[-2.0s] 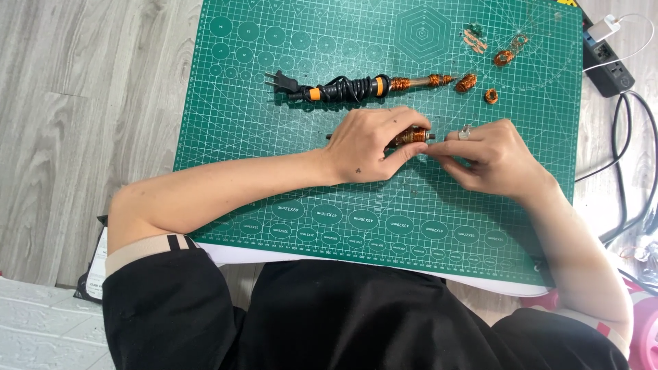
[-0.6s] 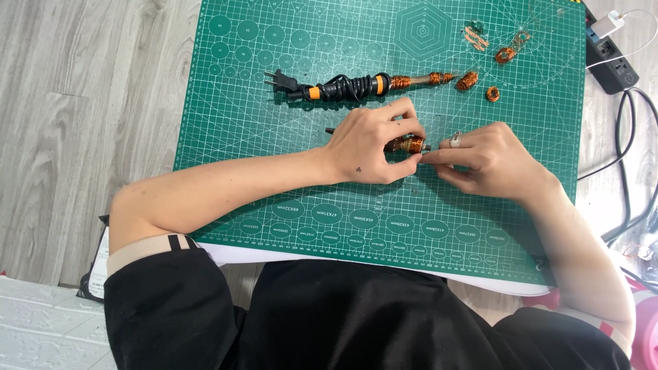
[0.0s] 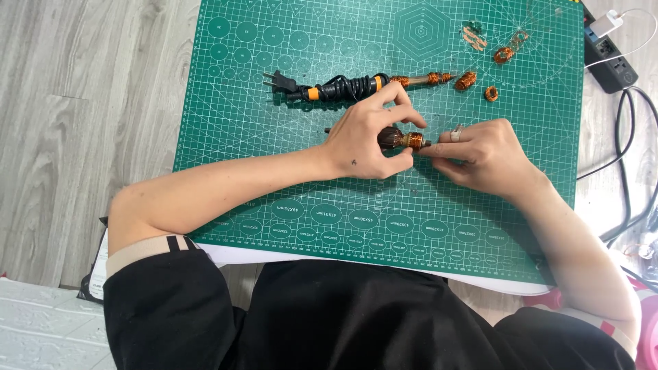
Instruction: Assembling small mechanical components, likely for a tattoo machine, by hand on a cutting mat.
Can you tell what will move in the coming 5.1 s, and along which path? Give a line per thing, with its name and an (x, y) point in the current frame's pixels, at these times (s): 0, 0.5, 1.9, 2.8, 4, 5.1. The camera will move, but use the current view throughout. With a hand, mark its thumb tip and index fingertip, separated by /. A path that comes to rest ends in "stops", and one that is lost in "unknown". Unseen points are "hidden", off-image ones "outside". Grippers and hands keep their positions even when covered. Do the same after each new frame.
left hand: (408, 149)/(423, 131) (419, 156)/(421, 141) (420, 171)/(425, 132) (425, 138)/(420, 122) stops
right hand: (432, 153)/(429, 156) (437, 146)/(430, 149) (453, 122)/(432, 125) (423, 147)/(437, 149) (428, 145)/(440, 165) (427, 153)/(444, 168)

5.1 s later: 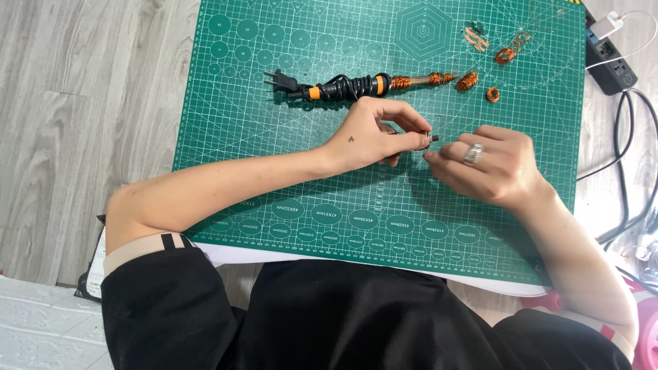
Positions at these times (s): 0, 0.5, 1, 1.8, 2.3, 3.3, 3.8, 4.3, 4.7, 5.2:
right hand: (429, 154)/(445, 170) (434, 143)/(438, 148) (423, 152)/(436, 153) (423, 150)/(434, 154) (430, 140)/(447, 148) (431, 144)/(433, 145) (435, 143)/(427, 140) (436, 139)/(434, 138) stops

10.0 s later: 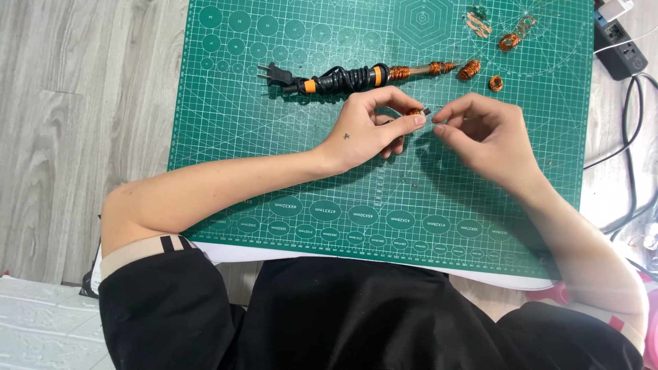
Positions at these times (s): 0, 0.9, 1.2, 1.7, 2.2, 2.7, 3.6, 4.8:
right hand: (441, 129)/(436, 121) (447, 122)/(443, 127) (448, 120)/(447, 123) (445, 124)/(445, 119) (447, 121)/(448, 124) (458, 126)/(461, 147) (464, 114)/(455, 129) (439, 133)/(446, 141)

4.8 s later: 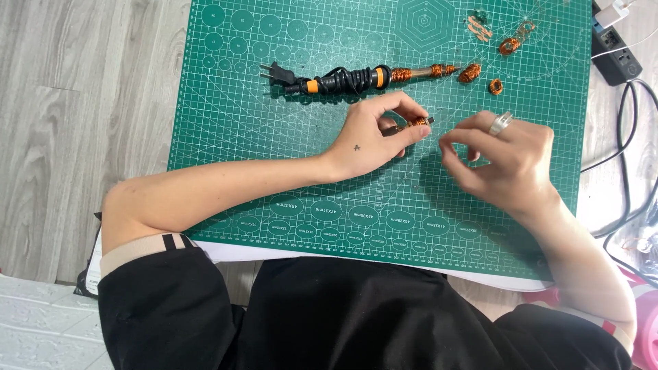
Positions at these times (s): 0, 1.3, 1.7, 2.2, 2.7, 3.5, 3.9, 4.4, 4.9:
right hand: (441, 135)/(447, 143) (429, 140)/(432, 142) (433, 141)/(433, 145) (437, 147)/(440, 151) (433, 139)/(440, 146) (432, 134)/(432, 140) stops

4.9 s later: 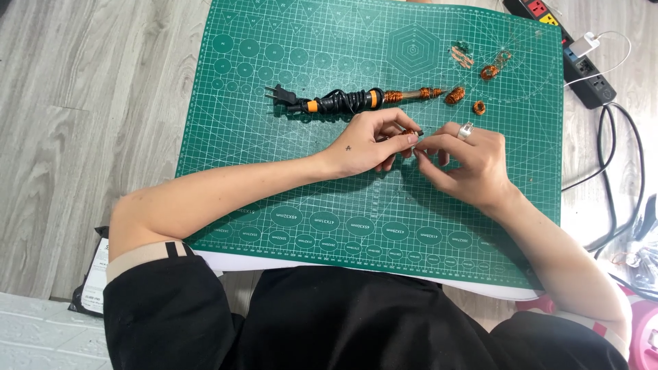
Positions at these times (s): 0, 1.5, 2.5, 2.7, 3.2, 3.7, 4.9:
dark-handled tool wound with copper wire: (400, 136) (401, 135) (397, 148) (400, 165) (395, 145) (396, 152) (394, 131)
left hand: (413, 137)/(421, 134) (412, 135)/(421, 130) (419, 151)/(424, 143) (422, 171)/(427, 160) (419, 147)/(423, 135) (423, 161)/(425, 150) (411, 134)/(419, 125)
right hand: (418, 148)/(421, 151) (421, 148)/(423, 150) (437, 137)/(438, 142) (437, 137)/(438, 141) (468, 123)/(469, 126) (490, 120)/(491, 125) (438, 134)/(441, 131)

